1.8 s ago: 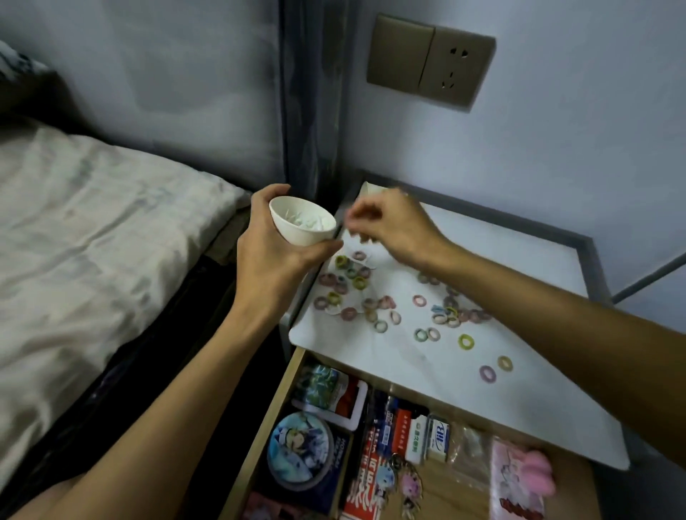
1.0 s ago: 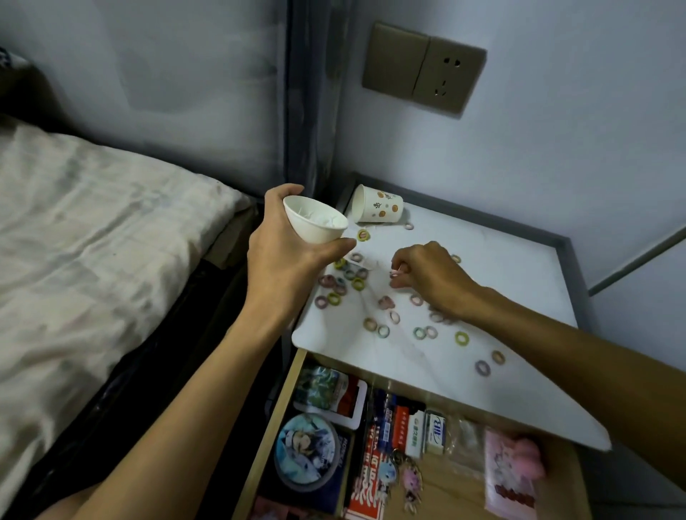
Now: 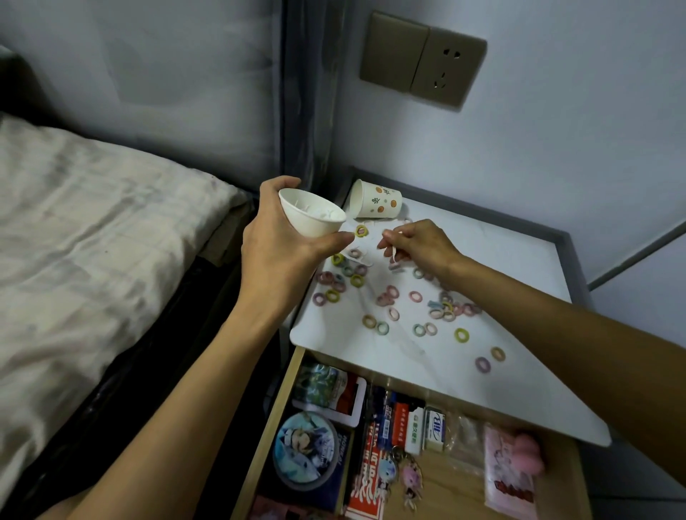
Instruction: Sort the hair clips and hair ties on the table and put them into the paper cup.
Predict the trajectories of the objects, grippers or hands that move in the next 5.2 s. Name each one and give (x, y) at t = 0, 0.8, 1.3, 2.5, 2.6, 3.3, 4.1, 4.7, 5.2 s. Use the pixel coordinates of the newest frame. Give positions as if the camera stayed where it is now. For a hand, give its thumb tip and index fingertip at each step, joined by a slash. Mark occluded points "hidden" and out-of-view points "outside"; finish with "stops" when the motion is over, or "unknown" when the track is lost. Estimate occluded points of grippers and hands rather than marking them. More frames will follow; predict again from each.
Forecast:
paper cup of white hair clips: (311, 218) (306, 215) (302, 215) (293, 213) (295, 215) (357, 252) (323, 213) (332, 217) (333, 215)
white hair clip: (393, 253) hidden hidden hidden hidden (362, 244) hidden hidden hidden
left hand: (355, 234)/(297, 179) (347, 229)/(292, 178) (346, 229)/(289, 178) (336, 227)/(280, 178) (339, 229)/(282, 179) (392, 281)/(348, 203) (362, 235)/(314, 173) (369, 241)/(326, 178) (371, 237)/(325, 176)
right hand: (384, 232)/(381, 249) (355, 253)/(356, 254) (371, 257)/(363, 253) (385, 246)/(383, 235) (394, 249)/(388, 241) (365, 238)/(355, 240) (390, 210)/(381, 207) (373, 225)/(378, 229) (358, 234)/(360, 233)

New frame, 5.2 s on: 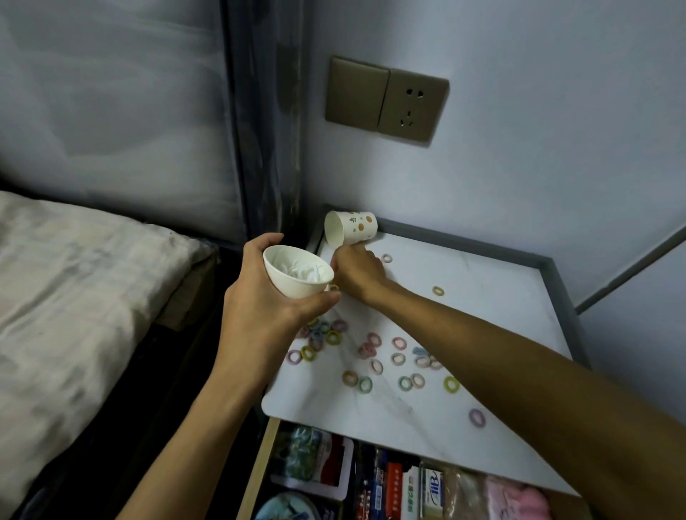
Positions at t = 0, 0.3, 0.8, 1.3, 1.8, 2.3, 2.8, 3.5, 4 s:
paper cup of white hair clips: (297, 274) (295, 276) (299, 279) (306, 286) (368, 322) (418, 389) outside outside outside
white hair clip: hidden hidden hidden hidden (393, 306) (431, 399) hidden hidden hidden
left hand: (340, 296)/(287, 233) (338, 295)/(285, 233) (342, 299)/(290, 239) (347, 306)/(297, 244) (402, 356)/(368, 272) (450, 431)/(424, 331) outside/(544, 491) outside outside
right hand: (335, 277)/(337, 275) (354, 308)/(356, 299) (383, 311)/(383, 305) (398, 277)/(393, 274) (372, 323)/(359, 316) (415, 381)/(406, 369) outside outside outside

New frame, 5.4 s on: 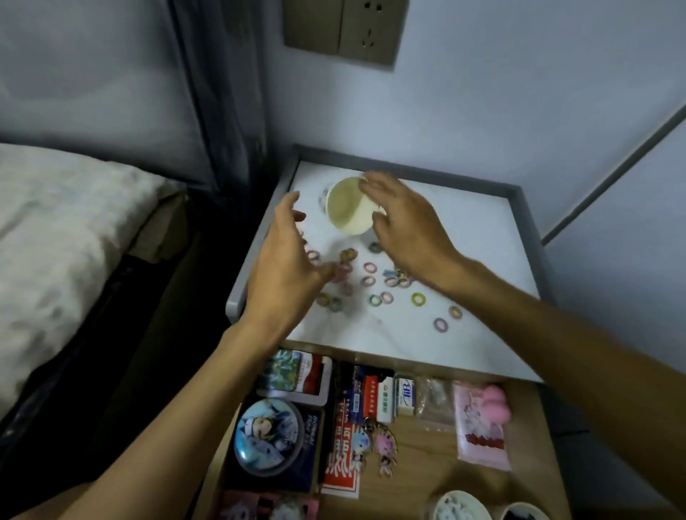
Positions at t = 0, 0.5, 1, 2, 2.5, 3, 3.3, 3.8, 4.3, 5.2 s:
paper cup with orange print: (353, 205) (402, 307) (408, 317) (411, 322) (415, 324) (408, 319) (388, 310) (390, 304) (397, 309) (381, 290)
bunch of pastel hair ties: hidden hidden (497, 294) (521, 287) (473, 295) (425, 310) hidden hidden hidden hidden
bunch of pink hair ties: hidden (442, 277) (442, 277) (442, 277) (442, 277) (442, 277) (442, 277) (442, 277) (442, 277) (422, 275)
left hand: (341, 263)/(299, 194) (429, 345)/(411, 264) (433, 356)/(420, 276) (441, 365)/(421, 286) (447, 368)/(425, 280) (443, 357)/(418, 273) (430, 347)/(396, 266) (430, 337)/(396, 260) (436, 343)/(404, 266) (419, 321)/(382, 251)
right hand: (384, 215)/(363, 182) (516, 287)/(527, 279) (496, 289)/(501, 293) (522, 290)/(517, 284) (474, 302)/(465, 296) (419, 321)/(415, 304) (438, 319)/(451, 295) (475, 282)/(478, 274) (458, 284)/(460, 285) (415, 279)/(420, 277)

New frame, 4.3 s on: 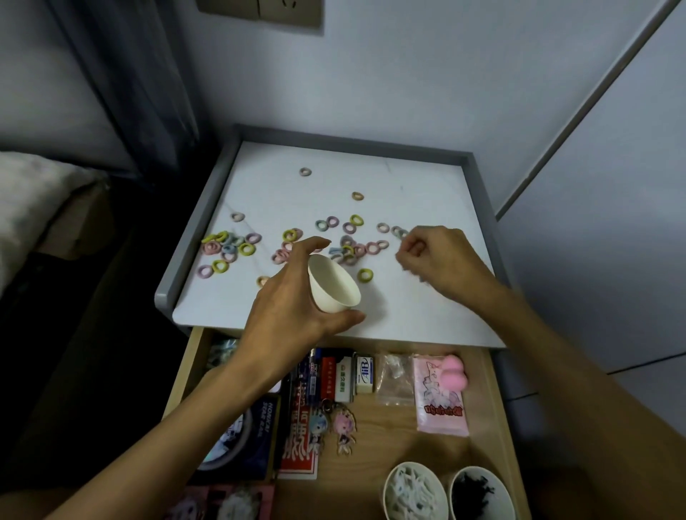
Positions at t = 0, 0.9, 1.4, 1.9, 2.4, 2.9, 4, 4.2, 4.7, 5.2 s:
paper cup with orange print: (331, 285) (310, 268) (321, 275) (325, 280) (317, 275) (302, 262) (273, 237) stops
bunch of pink hair ties: (372, 248) (366, 250) (395, 260) (369, 240) hidden hidden hidden hidden hidden hidden
left hand: (366, 316)/(329, 239) (347, 295)/(305, 225) (356, 303)/(319, 232) (359, 309)/(323, 236) (351, 303)/(313, 232) (337, 287)/(299, 223) (314, 262)/(260, 194) (311, 260)/(259, 195) (313, 259)/(260, 197) (316, 259)/(266, 199)
right hand: (399, 255)/(402, 256) (359, 254)/(364, 252) (390, 264)/(395, 261) (364, 246)/(368, 241) (396, 226)/(404, 214) (395, 233)/(388, 226) (338, 237)/(344, 219) (352, 237)/(345, 240) (342, 233)/(342, 230) (346, 246)/(340, 250)

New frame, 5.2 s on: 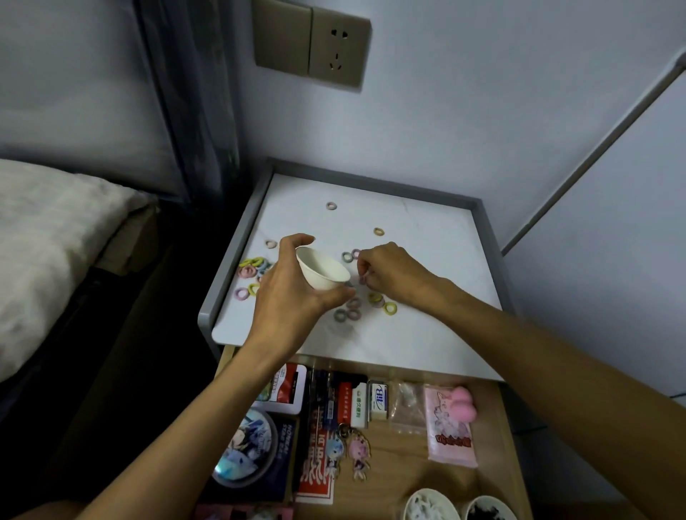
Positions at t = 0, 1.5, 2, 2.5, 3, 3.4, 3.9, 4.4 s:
paper cup with orange print: (320, 270) (276, 248) (296, 257) (308, 266) (296, 263) (260, 247) (289, 259) (250, 240)
left hand: (356, 290)/(314, 235) (312, 266)/(268, 214) (333, 276)/(288, 222) (343, 289)/(302, 233) (336, 289)/(287, 225) (299, 267)/(249, 210) (324, 283)/(281, 221) (291, 261)/(241, 206)
right hand: (370, 277)/(364, 281) (334, 224)/(332, 227) (341, 267)/(342, 260) (375, 266)/(369, 267) (318, 236)/(302, 229) (330, 289)/(338, 274) (306, 237)/(305, 229) (313, 256)/(313, 249)

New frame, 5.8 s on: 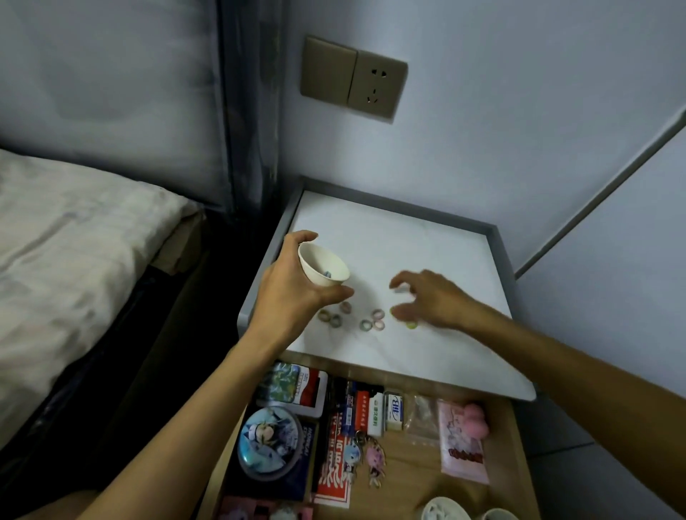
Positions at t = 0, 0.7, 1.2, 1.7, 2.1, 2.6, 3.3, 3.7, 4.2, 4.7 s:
paper cup with orange print: (322, 266) (332, 273) (314, 260) (308, 262) (324, 275) (284, 255) (266, 255) (261, 251) (221, 240) (242, 247)
bunch of yellow hair ties: (411, 321) (376, 247) hidden hidden hidden hidden hidden hidden hidden hidden
bunch of pink and green hair ties: (374, 321) (374, 321) (374, 321) (368, 317) (356, 269) hidden hidden hidden hidden hidden
bunch of orange, green and pink hair ties: (336, 315) (336, 315) (336, 315) (336, 315) (336, 315) (336, 315) (326, 254) (274, 234) hidden hidden
bunch of yellow and blue hair ties: hidden hidden hidden hidden hidden hidden hidden hidden (291, 270) (320, 239)
left hand: (353, 291)/(316, 232) (362, 299)/(327, 238) (346, 283)/(307, 225) (339, 285)/(302, 229) (354, 305)/(321, 243) (320, 280)/(279, 220) (299, 278)/(262, 219) (298, 279)/(262, 218) (266, 254)/(215, 204) (280, 268)/(236, 214)
right hand: (392, 309)/(392, 290) (378, 252)/(374, 247) (365, 288)/(368, 283) (376, 318)/(365, 319) (343, 260)/(340, 257) (346, 253)/(337, 250) (323, 257)/(325, 257) (274, 232)/(257, 218) (291, 278)/(288, 270) (320, 246)/(321, 241)

